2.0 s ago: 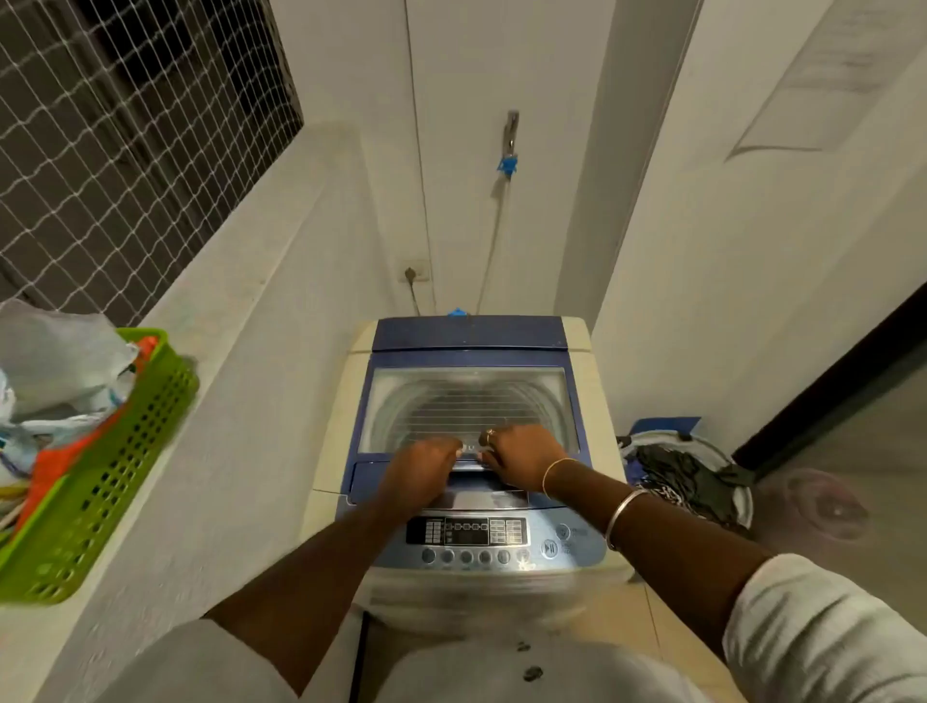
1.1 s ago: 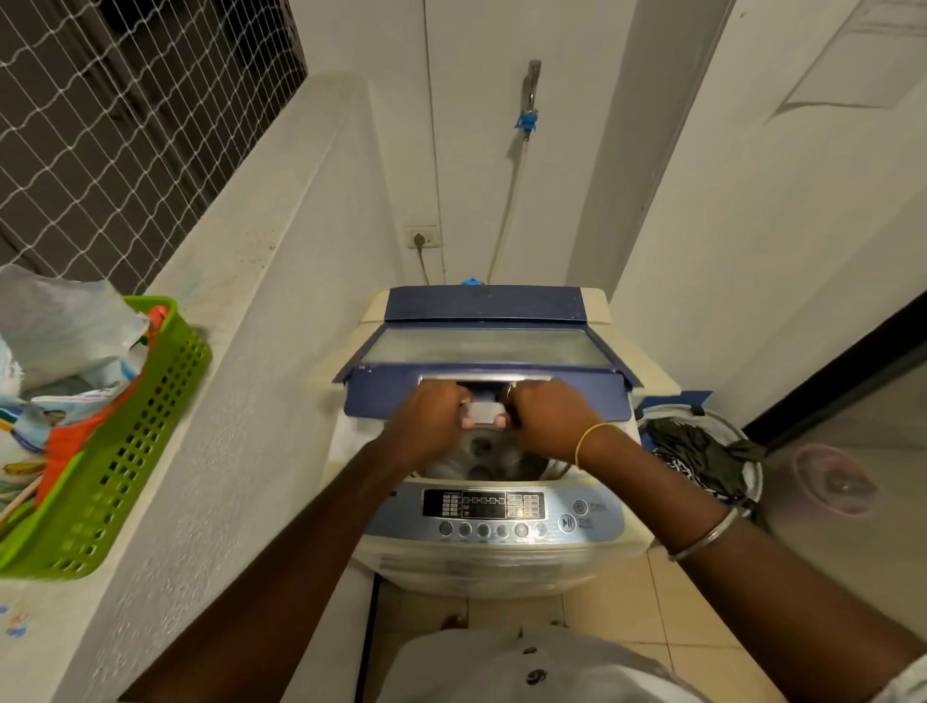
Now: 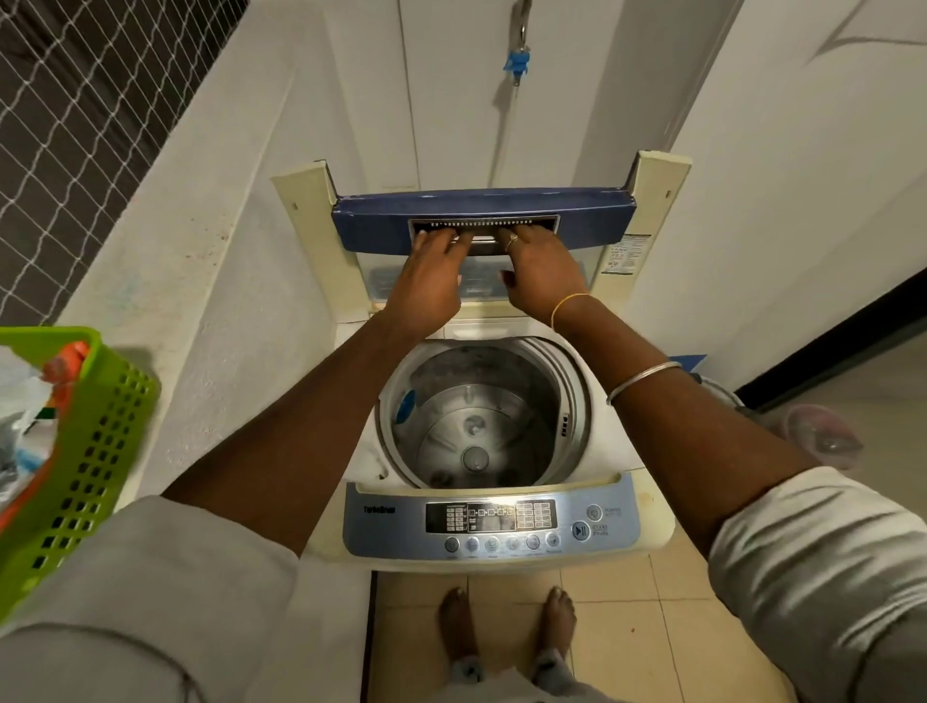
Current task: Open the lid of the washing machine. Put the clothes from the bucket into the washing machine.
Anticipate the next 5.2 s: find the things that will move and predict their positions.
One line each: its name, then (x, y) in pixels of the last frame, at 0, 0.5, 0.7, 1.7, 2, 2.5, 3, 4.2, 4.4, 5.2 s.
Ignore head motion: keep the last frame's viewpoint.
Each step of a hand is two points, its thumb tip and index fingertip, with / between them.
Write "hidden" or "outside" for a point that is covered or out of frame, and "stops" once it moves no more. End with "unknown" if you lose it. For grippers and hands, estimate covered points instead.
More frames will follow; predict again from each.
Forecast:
grey-green garment: (701, 421) (701, 421) (701, 421) (701, 421) (701, 421) (701, 421) (691, 408) (634, 342) (541, 353) (617, 375)
left hand: (455, 281)/(467, 234) (447, 326)/(443, 293) (467, 385)/(447, 346) (757, 434)/(730, 389) (777, 421)/(760, 384) (758, 393)/(739, 371) (702, 415)/(695, 390) (665, 337)/(653, 324) (550, 349)/(533, 336) (666, 318)/(663, 315)
right hand: (502, 279)/(498, 235) (499, 312)/(514, 269) (491, 368)/(515, 319) (750, 435)/(771, 396) (789, 426)/(804, 392) (787, 404)/(798, 393) (707, 427)/(706, 404) (652, 368)/(646, 342) (556, 345)/(545, 316) (669, 323)/(666, 323)

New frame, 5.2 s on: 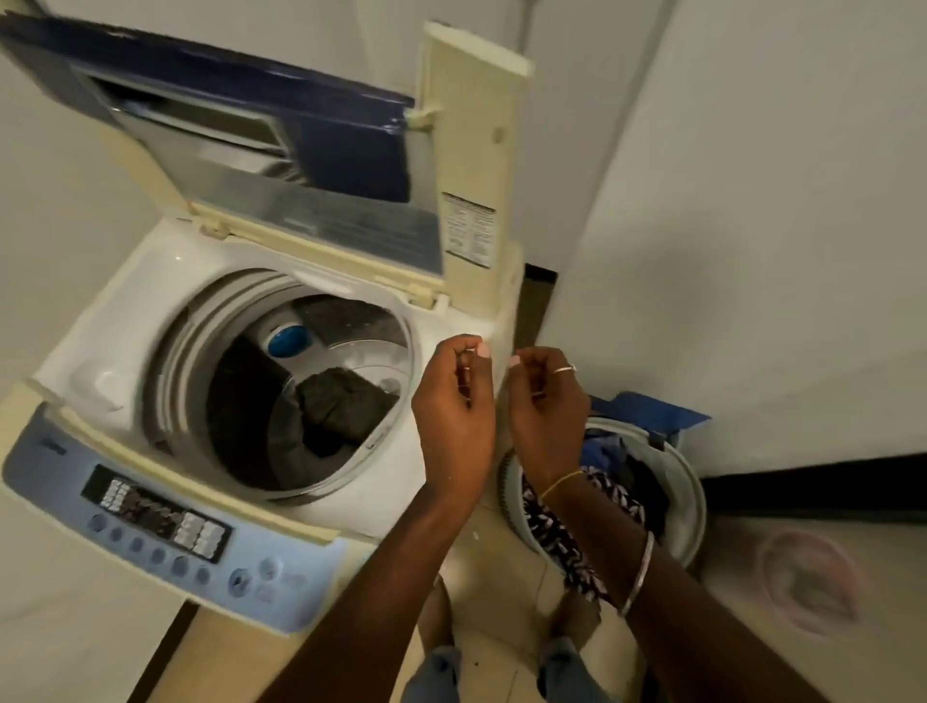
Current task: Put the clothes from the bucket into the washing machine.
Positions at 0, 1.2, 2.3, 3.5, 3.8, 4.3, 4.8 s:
black and white patterned garment: (568, 533) (590, 487) (273, 342) hidden hidden hidden (356, 376)
blue, navy and grey garment: (605, 457) (605, 457) (605, 457) (605, 457) (593, 463) (608, 475) (634, 451)
left hand: (482, 351)/(484, 344) (593, 496)/(577, 469) (229, 382)/(194, 330) (558, 506)/(562, 461) (572, 472)/(578, 448) (596, 479)/(613, 452) (640, 447)/(646, 432)
right hand: (519, 359)/(518, 358) (603, 494)/(613, 476) (258, 359)/(291, 303) (580, 507)/(588, 494) (593, 480)/(617, 472) (624, 491)/(625, 487) (661, 469)/(661, 462)

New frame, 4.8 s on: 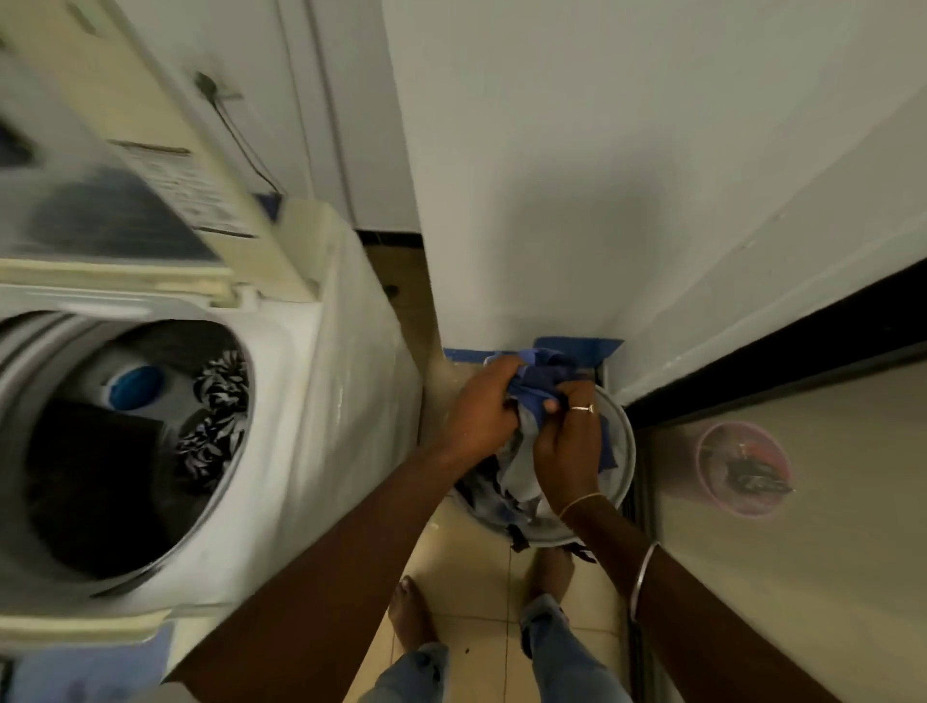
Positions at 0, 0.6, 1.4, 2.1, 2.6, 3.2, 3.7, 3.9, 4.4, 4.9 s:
blue, navy and grey garment: (536, 399) outside (198, 457) stops
blue plaid shirt: (490, 496) (490, 496) (490, 496) (490, 496) (503, 462) (507, 425) (461, 396) (324, 384) hidden (179, 460)
left hand: (526, 395)/(531, 377) outside outside (516, 385)/(517, 383) (515, 479)/(482, 420) (504, 429)/(501, 422) (434, 353)/(449, 350) (211, 323)/(220, 336) unknown
right hand: (553, 412)/(550, 405) outside (51, 409)/(62, 373) (538, 389)/(539, 389) (503, 457)/(505, 407) (518, 435)/(523, 443) (485, 373)/(477, 386) (333, 346)/(303, 363) unknown

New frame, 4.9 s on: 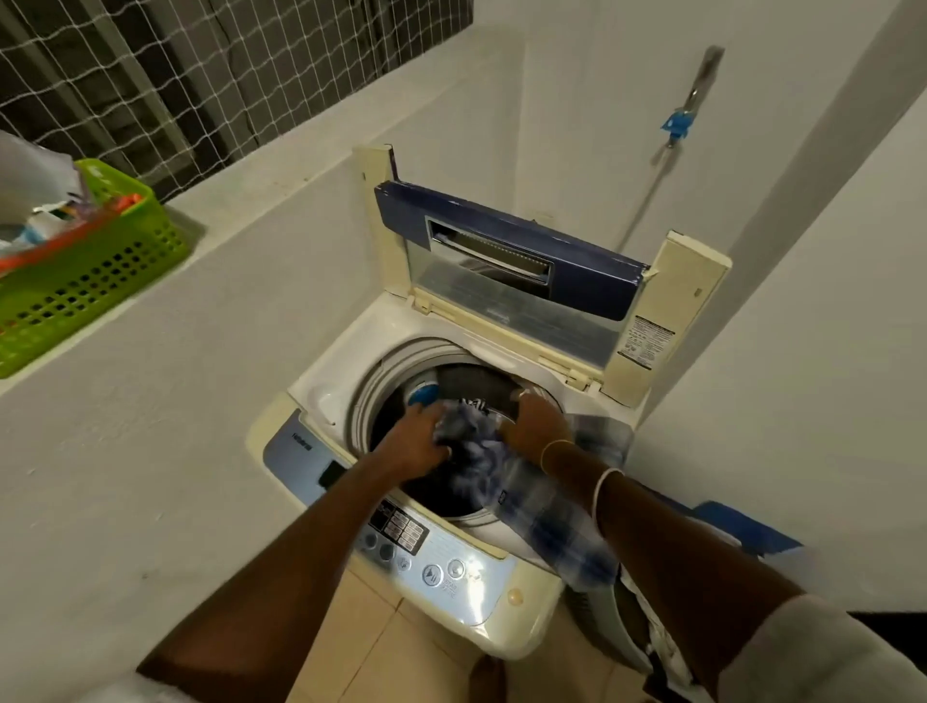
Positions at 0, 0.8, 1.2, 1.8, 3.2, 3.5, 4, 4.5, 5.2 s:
blue plaid shirt: (500, 464) (509, 455) (430, 364) (467, 444) (443, 437) stops
white cloth: (659, 635) (659, 635) (659, 635) (659, 635) (659, 635) (659, 635) (658, 597) (694, 561) (628, 412)
olive-brown trousers: (724, 585) (724, 585) (724, 585) (724, 585) (724, 585) (724, 585) (724, 585) (740, 564) (715, 542)
left hand: (453, 458)/(453, 416) (465, 404)/(465, 369) unknown
right hand: (495, 428)/(510, 409) (474, 374)/(475, 366) (429, 299)/(430, 283) (520, 455)/(526, 441) (744, 521)/(741, 534) (696, 580)/(702, 579) (664, 610)/(677, 595) (710, 562)/(711, 562) (642, 392)/(635, 393)

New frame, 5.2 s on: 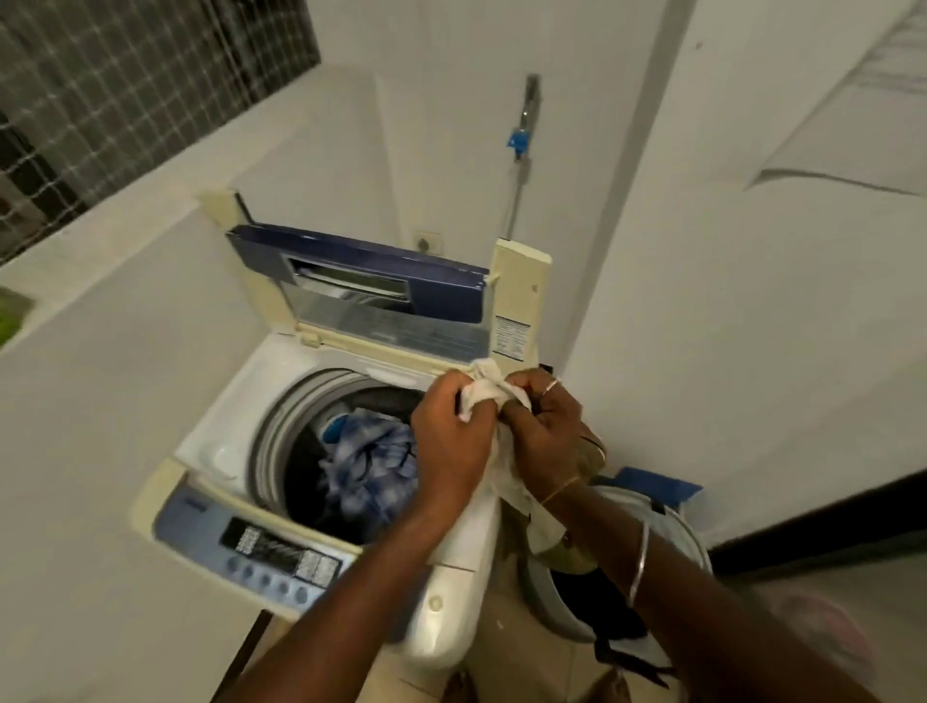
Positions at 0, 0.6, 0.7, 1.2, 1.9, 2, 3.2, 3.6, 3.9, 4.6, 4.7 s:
white cloth: (495, 403) (367, 438) (387, 474) (375, 482) stops
olive-brown trousers: (577, 500) (488, 484) (488, 487) (488, 473) (375, 423) (337, 424) (397, 486) stops
black garment: (594, 602) (594, 602) (594, 602) (594, 602) (594, 602) (594, 602) (594, 602) (594, 602) (594, 602) (592, 574) (598, 568)
left hand: (473, 388)/(467, 399) (315, 399)/(299, 379) (334, 437)/(328, 416) (459, 517)/(466, 451) (318, 375)/(321, 367) (301, 366)/(303, 357) (602, 455)/(602, 459) (613, 522)/(607, 514) (603, 585)/(583, 532) (594, 543)/(592, 549) (604, 537)/(602, 543)
right hand: (494, 383)/(490, 385) (330, 401)/(342, 374) (362, 420)/(374, 398) (466, 496)/(474, 430) (322, 367)/(323, 363) (311, 364)/(308, 357) (603, 471)/(602, 485) (635, 532)/(642, 518) (620, 575)/(624, 525) (631, 562)/(631, 562) (630, 556)/(634, 561)

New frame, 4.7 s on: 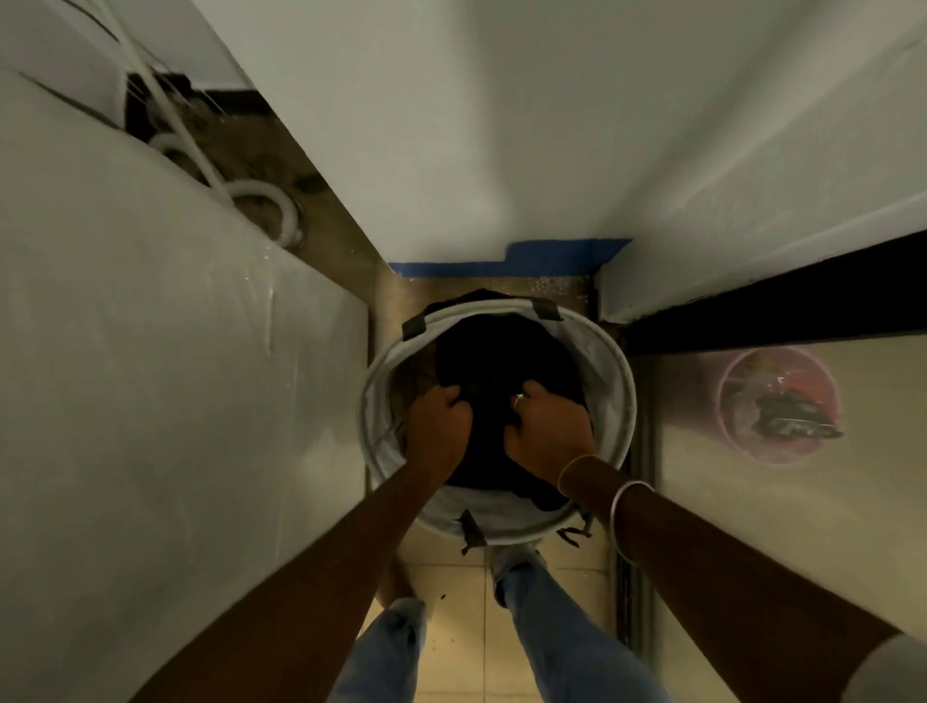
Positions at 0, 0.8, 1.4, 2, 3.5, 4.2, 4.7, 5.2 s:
black garment: (495, 394) outside hidden outside outside outside outside outside

